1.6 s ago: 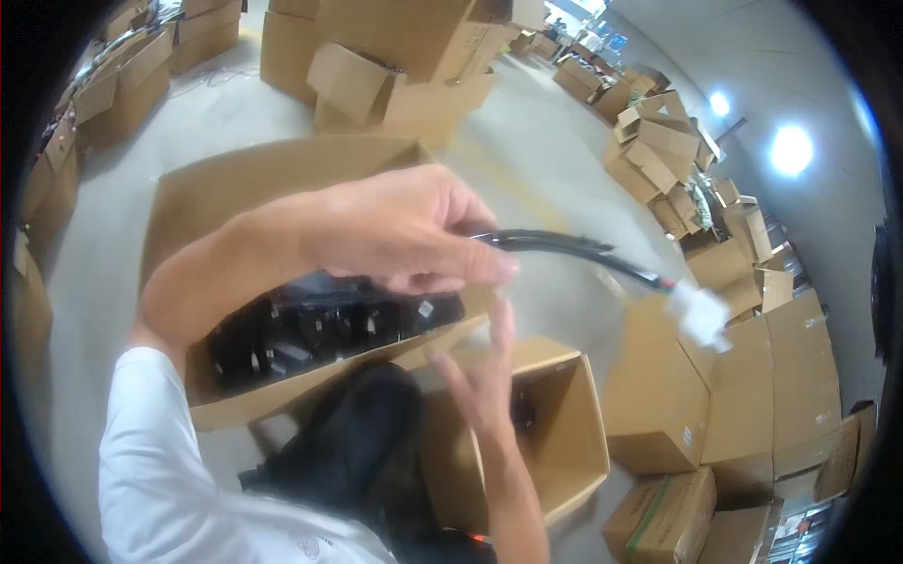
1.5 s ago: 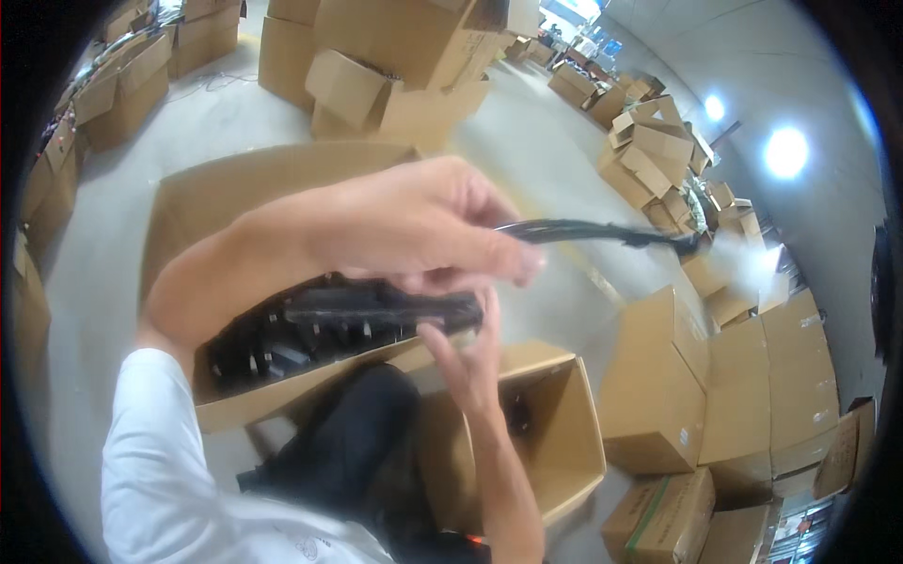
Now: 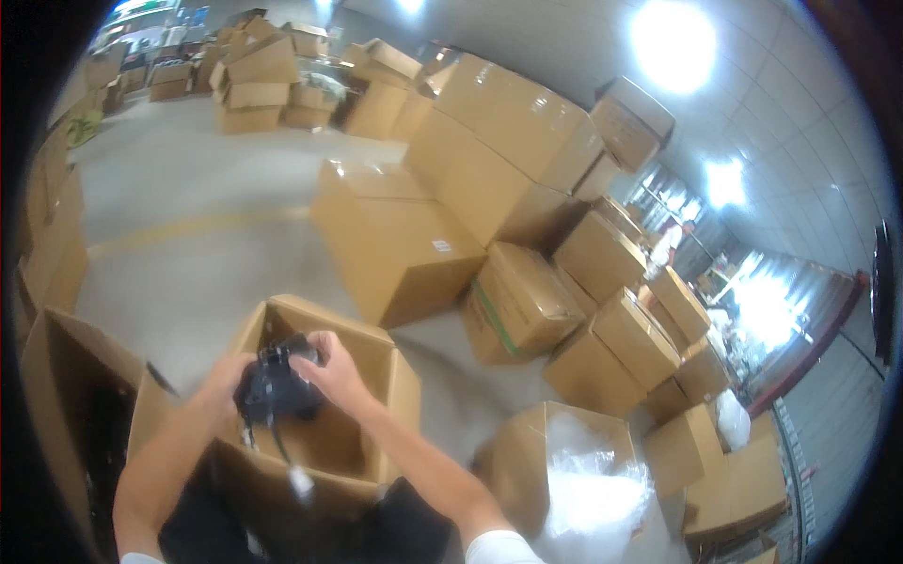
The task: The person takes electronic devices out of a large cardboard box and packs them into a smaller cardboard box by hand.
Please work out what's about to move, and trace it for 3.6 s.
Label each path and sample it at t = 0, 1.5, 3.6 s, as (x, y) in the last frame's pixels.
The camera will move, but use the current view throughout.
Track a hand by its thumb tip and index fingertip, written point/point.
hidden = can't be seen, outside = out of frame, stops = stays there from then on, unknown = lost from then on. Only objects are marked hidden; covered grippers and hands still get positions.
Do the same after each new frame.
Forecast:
black electronic device with cable: (279, 384) (341, 390) (325, 402)
left hand: (251, 353)/(263, 363) (256, 334)/(247, 340) (225, 358)/(224, 352)
right hand: (294, 362)/(303, 343) (337, 375)/(332, 377) (258, 438)/(255, 433)

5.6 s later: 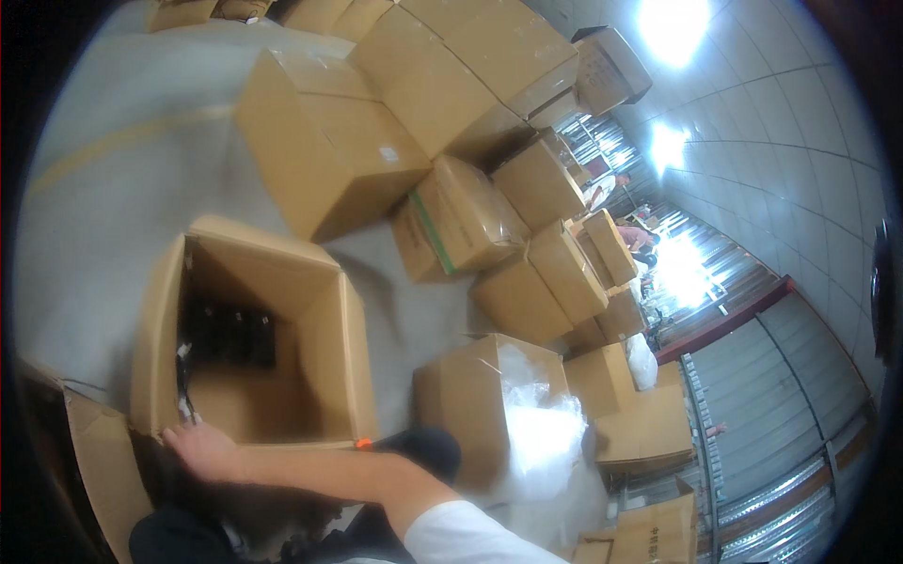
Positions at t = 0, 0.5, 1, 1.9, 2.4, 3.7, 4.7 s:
black electronic device with cable: hidden hidden hidden (217, 308) (187, 314) (248, 369) (276, 330)
right hand: (188, 456)/(177, 439) (184, 452)/(171, 433) (172, 267)/(152, 300) (229, 351)/(233, 307) (278, 300)/(281, 267) (284, 312)/(267, 301) (295, 326)/(292, 339)

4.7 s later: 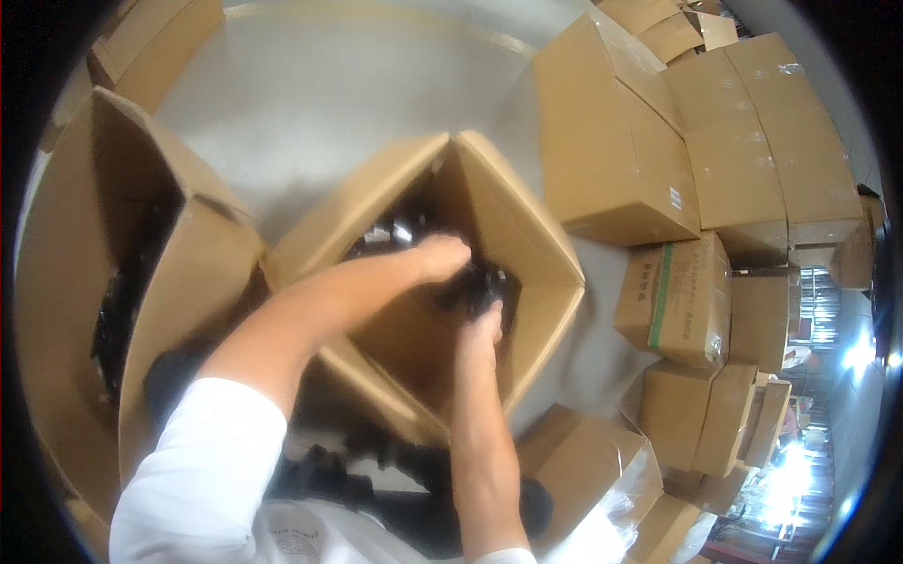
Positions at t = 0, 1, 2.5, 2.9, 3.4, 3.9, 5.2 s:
left hand: (445, 264)/(448, 265) (449, 288)/(468, 278) (432, 298)/(467, 274) (434, 299)/(473, 278) (428, 274)/(462, 252) (205, 172)/(216, 118) (162, 370)/(156, 362)
right hand: (498, 295)/(485, 301) (479, 310)/(460, 302) (485, 317)/(467, 299) (488, 315)/(461, 307) (478, 306)/(453, 298) (367, 310)/(379, 313) (378, 242)/(373, 235)

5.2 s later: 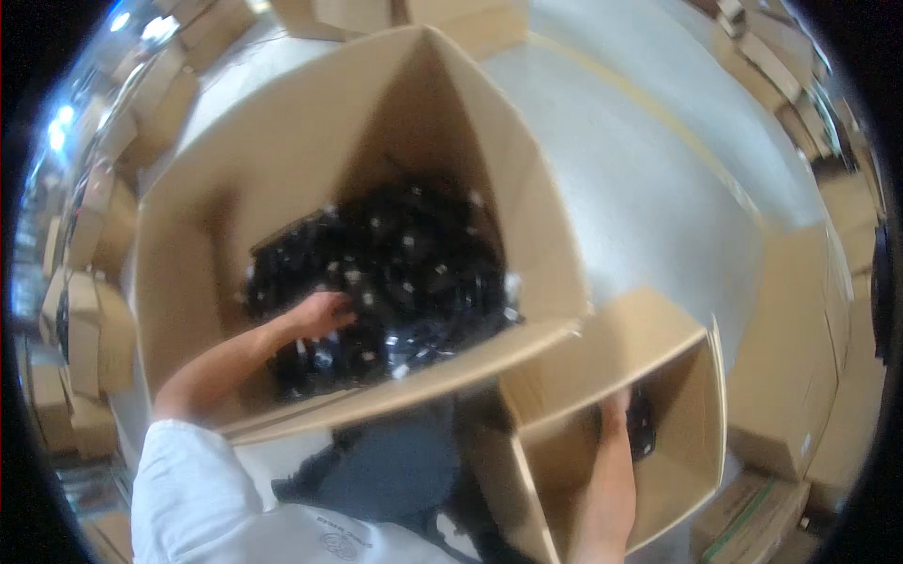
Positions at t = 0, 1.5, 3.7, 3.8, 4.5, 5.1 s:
black electronic device with cable: hidden (682, 530) (614, 483) (610, 484) (575, 464) (593, 491)
left hand: (341, 320)/(338, 305) (354, 346)/(366, 320) (594, 474)/(598, 459) (587, 473)/(592, 460) (570, 467)/(577, 441) (655, 483)/(658, 460)
right hand: (603, 356)/(600, 344) outside/(739, 513) (672, 522)/(662, 510) (671, 517)/(660, 506) (684, 520)/(678, 509) (639, 509)/(651, 493)

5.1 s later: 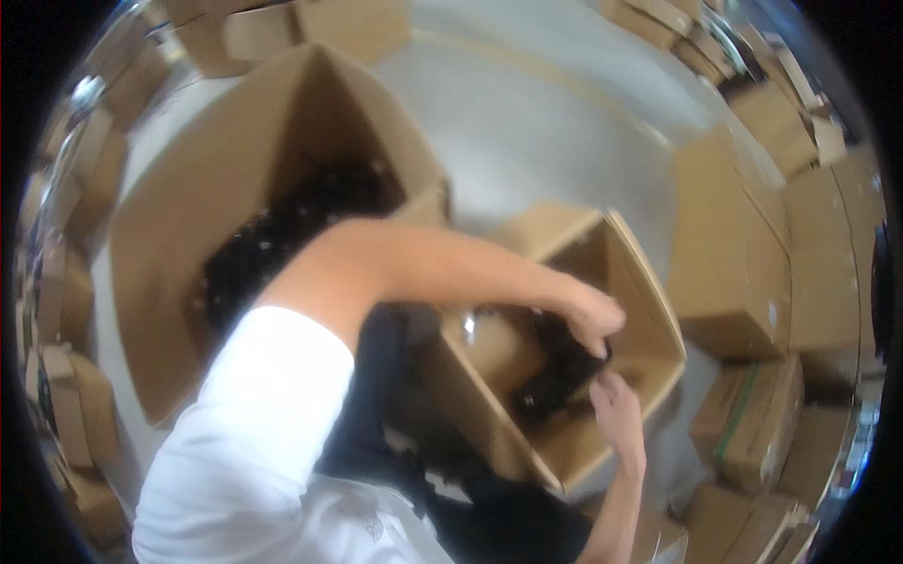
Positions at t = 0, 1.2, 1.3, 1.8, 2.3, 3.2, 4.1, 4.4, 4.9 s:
black electronic device with cable: hidden hidden hidden (267, 108) (567, 173) (660, 335) (644, 305) (590, 344) (520, 358)
left hand: (592, 353)/(587, 335) (319, 220)/(313, 189) (310, 216)/(308, 188) (240, 101)/(251, 97) (503, 120)/(525, 124) (662, 306)/(652, 279) (656, 283)/(651, 295) (591, 325)/(581, 328) (508, 355)/(503, 345)
right hand: (593, 387)/(600, 373) (496, 417)/(503, 404) (495, 414)/(501, 400) (491, 398)/(499, 388) (635, 260)/(637, 225) (710, 362)/(714, 349) (686, 352)/(644, 337) (694, 357)/(680, 352) (569, 347)/(564, 353)

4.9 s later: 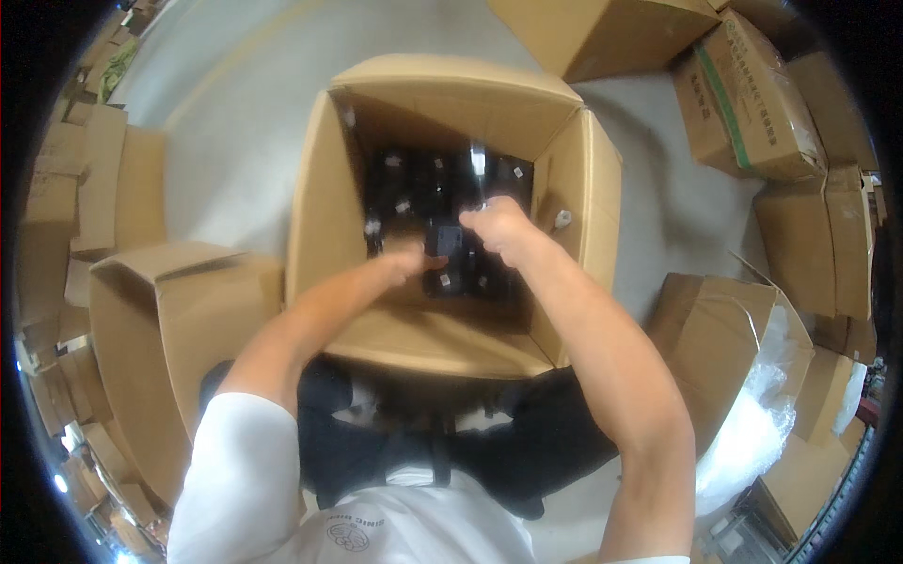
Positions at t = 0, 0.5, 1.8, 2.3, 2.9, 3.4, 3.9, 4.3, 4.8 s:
black electronic device with cable: hidden hidden hidden hidden hidden (143, 299) (63, 363) (219, 260) (384, 195)
left hand: (446, 260)/(439, 254) (450, 264)/(451, 263) (174, 319)/(183, 327) (227, 268)/(241, 283) (221, 263)/(214, 263) (132, 312)/(137, 302) (53, 402)/(48, 335) (125, 298)/(165, 163) (344, 235)/(324, 143)
right hand: (461, 216)/(469, 221) (477, 220)/(480, 227) (432, 325)/(417, 315) (411, 351)/(402, 333) (401, 354)/(385, 333) (397, 338)/(385, 320) (113, 436)/(97, 314) (256, 302)/(308, 153) (498, 127)/(459, 134)

